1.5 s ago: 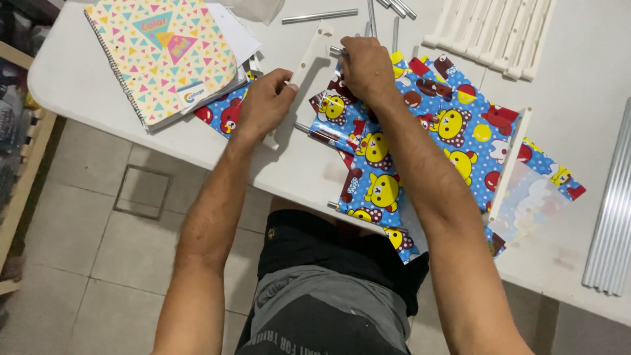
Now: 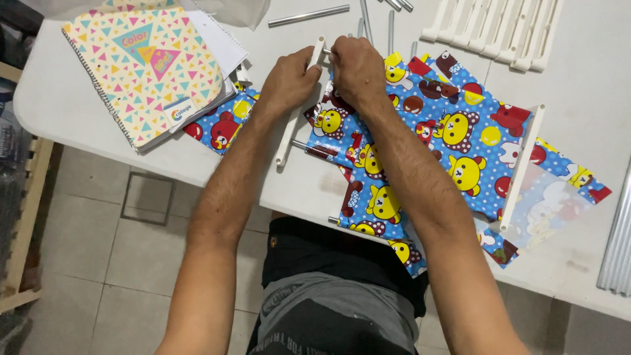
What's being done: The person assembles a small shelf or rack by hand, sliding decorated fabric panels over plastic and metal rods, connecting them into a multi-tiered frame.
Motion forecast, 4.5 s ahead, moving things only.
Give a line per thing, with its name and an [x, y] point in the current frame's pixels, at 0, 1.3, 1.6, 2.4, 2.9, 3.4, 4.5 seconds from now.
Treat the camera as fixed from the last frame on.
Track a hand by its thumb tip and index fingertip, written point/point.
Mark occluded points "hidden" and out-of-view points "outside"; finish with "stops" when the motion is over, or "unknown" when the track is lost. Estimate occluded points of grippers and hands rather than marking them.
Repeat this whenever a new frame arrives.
white plastic side bracket: [300, 103] [303, 98] [302, 99] [307, 101] [309, 99] [311, 94] [302, 102]
left hand: [314, 64]/[320, 68] [319, 62]/[326, 40] [316, 63]/[326, 50] [323, 66]/[328, 43] [324, 67]/[329, 49] [321, 61]/[314, 13] [318, 63]/[313, 40]
right hand: [333, 52]/[337, 57] [338, 47]/[338, 53] [338, 46]/[338, 53] [342, 51]/[341, 53] [345, 54]/[343, 54] [336, 47]/[340, 49] [334, 58]/[339, 59]

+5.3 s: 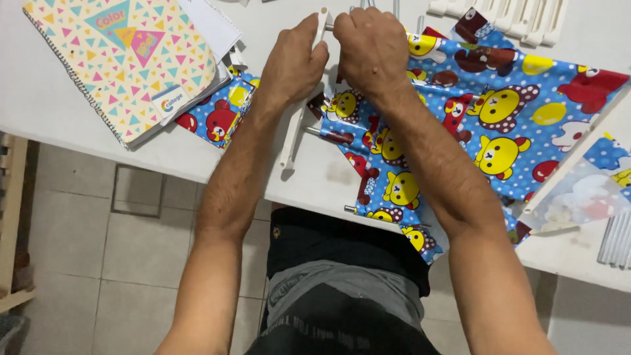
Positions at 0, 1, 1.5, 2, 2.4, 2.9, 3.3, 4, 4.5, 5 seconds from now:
white plastic side bracket: [305, 91] [307, 88] [309, 86] [309, 86] [315, 90] [319, 94] [336, 98] stops
white plastic side bracket: [580, 150] [573, 142] [581, 140] [564, 140] [542, 133] [549, 150] [557, 208] [558, 205] [553, 215] [552, 221]
long blue bear-print fabric panel on rods: [463, 108] [461, 102] [464, 101] [458, 104] [445, 98] [446, 119] [462, 152] [465, 151] [458, 155] [459, 160]
left hand: [317, 43]/[319, 36] [323, 42]/[313, 10] [325, 41]/[316, 13] [326, 42]/[321, 22] [332, 53]/[314, 11] [310, 161]/[301, 142] [310, 156]/[301, 139] [313, 149]/[305, 134] stops
right hand: [345, 36]/[348, 36] [339, 33]/[344, 28] [337, 32]/[346, 27] [340, 40]/[344, 32] [335, 34]/[341, 21] [323, 144]/[324, 141] [319, 156]/[330, 147] [321, 147]/[327, 144] stops

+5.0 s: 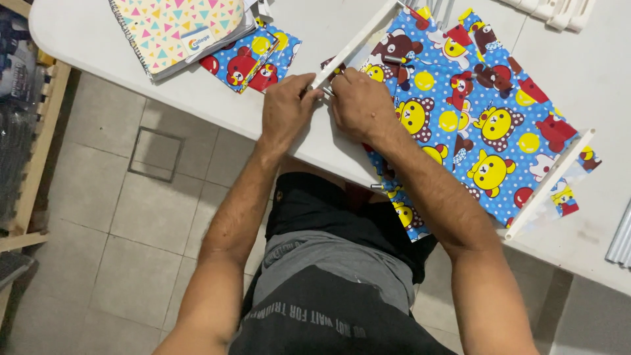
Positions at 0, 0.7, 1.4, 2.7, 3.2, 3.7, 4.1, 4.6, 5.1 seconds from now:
white plastic side bracket: [353, 45] [358, 48] [357, 44] [347, 39] [337, 41] [346, 35] stops
white plastic side bracket: [551, 183] [551, 185] [560, 168] [559, 118] [561, 107] [565, 125] stops
long blue bear-print fabric panel on rods: [463, 116] [464, 119] [465, 104] [466, 74] [468, 65] [493, 68] stops
short blue bear-print fabric panel on rods: [422, 128] [422, 128] [422, 128] [422, 128] [410, 122] [405, 122] [422, 99] [625, 138] [599, 131]
left hand: [325, 92]/[318, 77] [326, 95]/[323, 79] [328, 95]/[319, 97] [327, 94]/[317, 97] [314, 102]/[297, 105] [367, 84]/[364, 74] [417, 36]/[406, 39] outside [589, 55]/[608, 50]
right hand: [334, 96]/[338, 95] [335, 94]/[337, 95] [342, 93]/[348, 99] [334, 92]/[342, 96] [451, 144]/[472, 148] [425, 184]/[450, 160] [448, 185]/[461, 179] outside outside

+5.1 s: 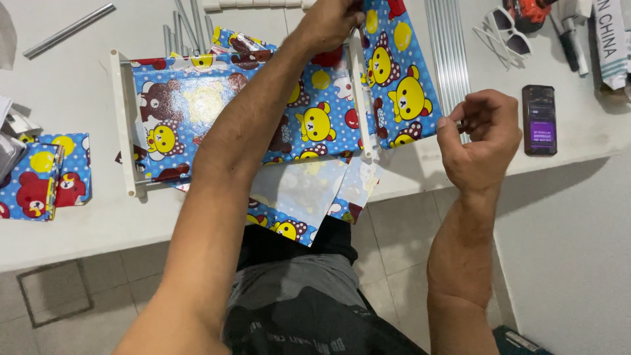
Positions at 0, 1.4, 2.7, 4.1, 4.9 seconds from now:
short blue bear-print fabric panel on rods: [398, 71] [341, 86] [388, 81] [382, 86] [386, 83]
left hand: [360, 16]/[370, 6] [354, 29]/[361, 27] [352, 48]/[357, 37] [357, 38]/[364, 31] [360, 32]/[365, 29]
right hand: [446, 116]/[469, 101] [326, 154]/[345, 138] [375, 141]/[390, 132] [365, 142]/[374, 148] [368, 141]/[378, 149]

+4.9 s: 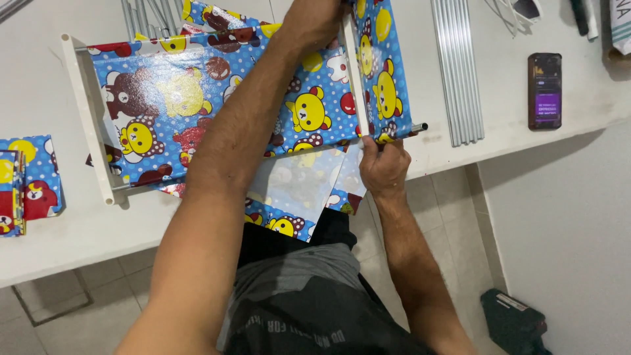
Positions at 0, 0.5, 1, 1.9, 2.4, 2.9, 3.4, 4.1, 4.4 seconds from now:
short blue bear-print fabric panel on rods: [382, 69] [381, 69] [385, 66] [385, 67] [385, 67] [387, 70] [374, 68] [395, 43] [410, 6]
left hand: [349, 9]/[355, 4] [350, 6]/[354, 4] outside [357, 6]/outside [354, 6]/outside [355, 9]/[358, 2] [354, 15]/[355, 4] [333, 0]/outside outside
right hand: [364, 133]/[374, 140] [356, 133]/[376, 135] [359, 140]/[375, 127] [357, 135]/[371, 137] [357, 143]/[372, 126] [357, 145]/[374, 105] [356, 145]/[366, 146] [421, 92]/[420, 94] [442, 53]/[433, 55]

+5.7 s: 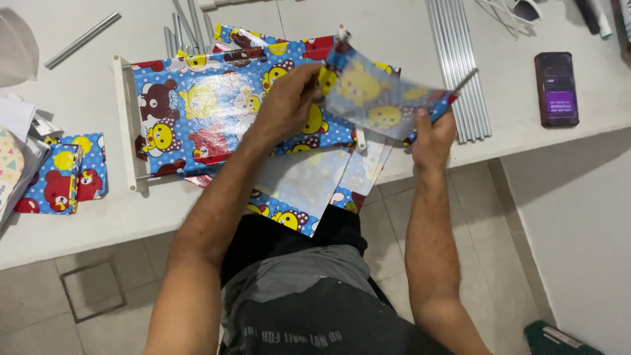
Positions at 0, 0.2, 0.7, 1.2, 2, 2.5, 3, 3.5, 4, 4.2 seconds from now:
white plastic side bracket: [359, 128] [359, 128] [359, 128] [359, 128] [359, 128] [359, 128] [359, 128] [359, 128] [337, 83] [338, 79]
short blue bear-print fabric panel on rods: [383, 97] [379, 77] [394, 53] [393, 54] [390, 62] [383, 70] [363, 90] [377, 106] [368, 79] [368, 77]
left hand: [316, 90]/[328, 73] [315, 37]/[327, 23] [354, 7]/outside [351, 8]/outside [356, 16]/[363, 8] [353, 25]/[358, 17] [381, 61]/[392, 46] [396, 86]/[392, 95] [351, 148]/[353, 132] [361, 147]/[361, 135]
right hand: [420, 109]/[422, 100] [426, 108]/[421, 122] [412, 114]/[421, 120] [411, 112]/[420, 119] [397, 119]/[405, 124] [387, 131]/[401, 136] [400, 108]/[439, 80] [383, 112]/[410, 80] [384, 103]/[411, 73] [380, 108]/[408, 80]

